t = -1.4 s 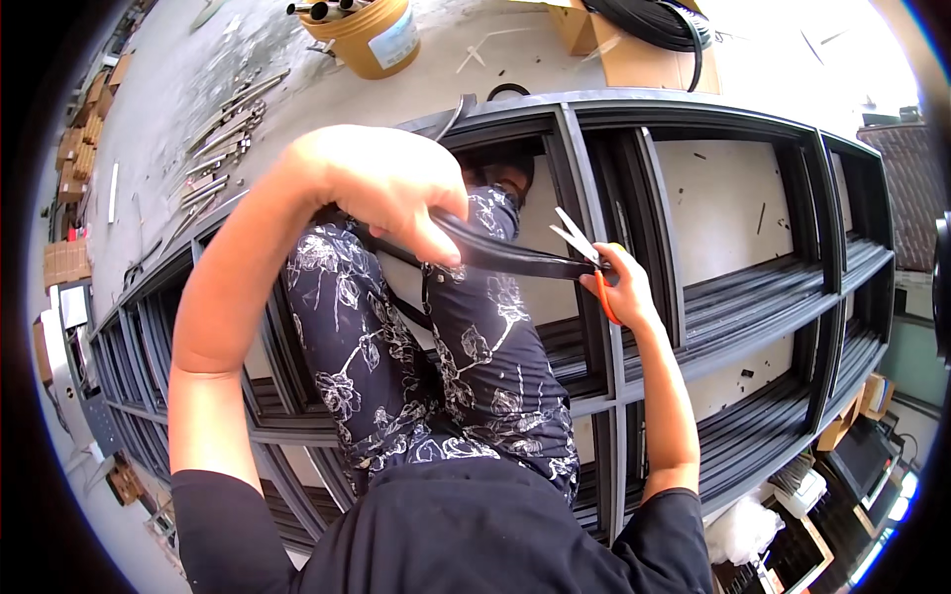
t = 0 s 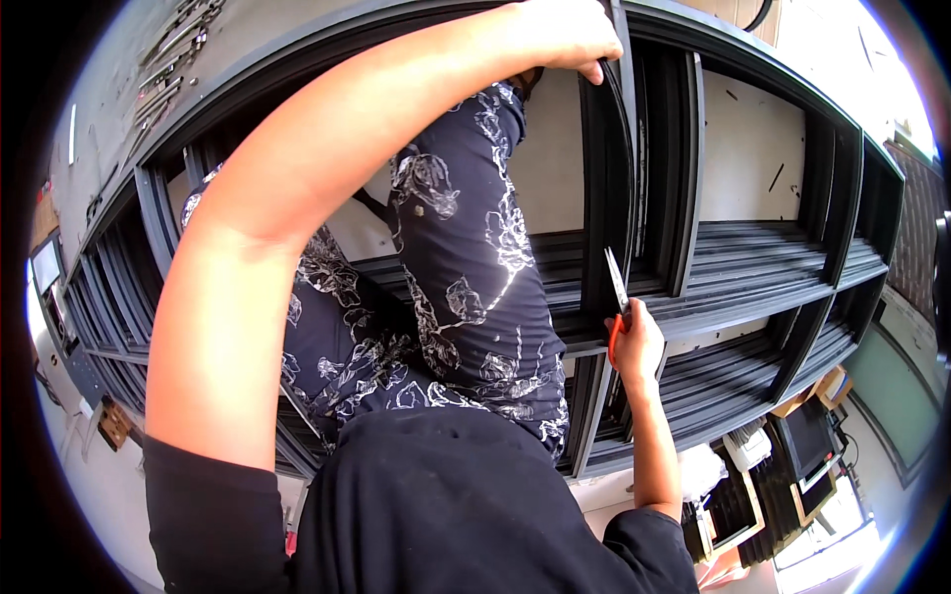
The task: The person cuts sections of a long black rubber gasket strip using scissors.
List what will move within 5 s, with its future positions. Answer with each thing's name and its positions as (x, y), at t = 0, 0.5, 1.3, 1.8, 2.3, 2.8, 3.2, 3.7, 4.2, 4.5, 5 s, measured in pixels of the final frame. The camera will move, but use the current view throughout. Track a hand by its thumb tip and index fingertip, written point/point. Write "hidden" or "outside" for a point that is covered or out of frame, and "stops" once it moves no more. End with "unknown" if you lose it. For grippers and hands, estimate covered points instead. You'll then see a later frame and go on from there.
orange-handled scissors: (620, 304) (619, 308) (606, 320) (606, 321) (604, 323) (605, 320) (653, 253) (407, 295) (378, 338) (374, 338) (397, 326)
long black rubber gasket strip: (618, 134) (584, 123) (613, 66) (620, 68) (612, 67) (610, 62) outside (235, 186) (230, 243) (242, 240) (273, 218)
left hand: (589, 81)/(589, 57) (537, 71)/(543, 50) (590, 5)/outside (594, 6)/(601, 1) outside (585, 4)/outside outside (251, 284)/(253, 252) (255, 332)/(252, 298) (271, 332)/(258, 293) (253, 312)/(293, 270)
right hand: (612, 319)/(628, 304) (611, 324)/(628, 311) (599, 334)/(617, 318) (597, 336)/(616, 318) (597, 336)/(614, 317) (597, 334)/(614, 315) (653, 264)/(670, 253) (396, 346)/(407, 291) (371, 390)/(379, 328) (369, 388)/(373, 333) (384, 369)/(399, 315)

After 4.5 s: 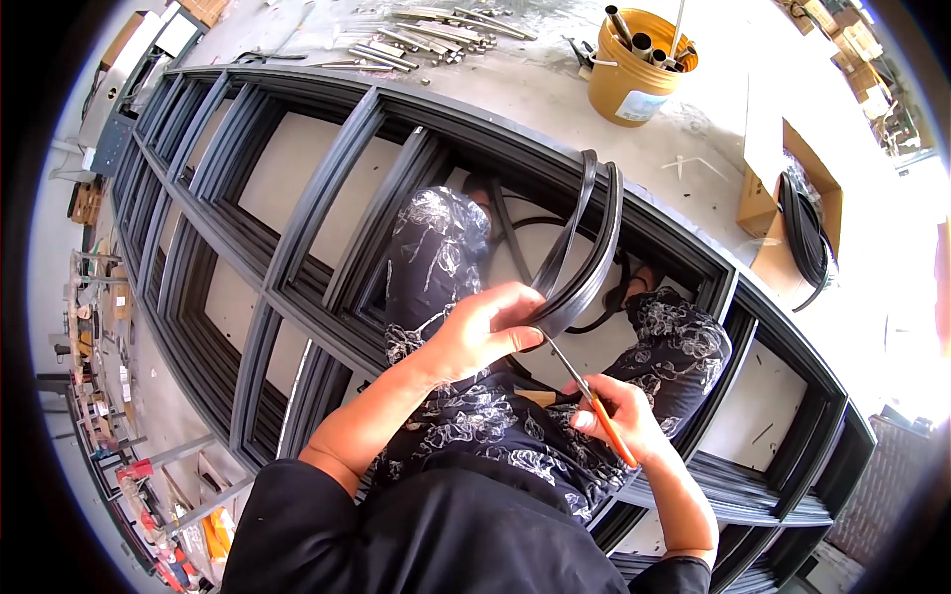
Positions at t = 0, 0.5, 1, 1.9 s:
orange-handled scissors: (585, 392) (585, 396) (603, 413) (606, 420)
long black rubber gasket strip: (590, 276) (596, 281) (618, 304) (623, 289)
left hand: (543, 339)/(546, 309) (527, 315)/(547, 314) (598, 314)/(598, 369) (599, 331)/(604, 375)
right hand: (564, 421)/(569, 390) (562, 417)/(578, 391) (579, 430)/(600, 412) (586, 444)/(609, 430)

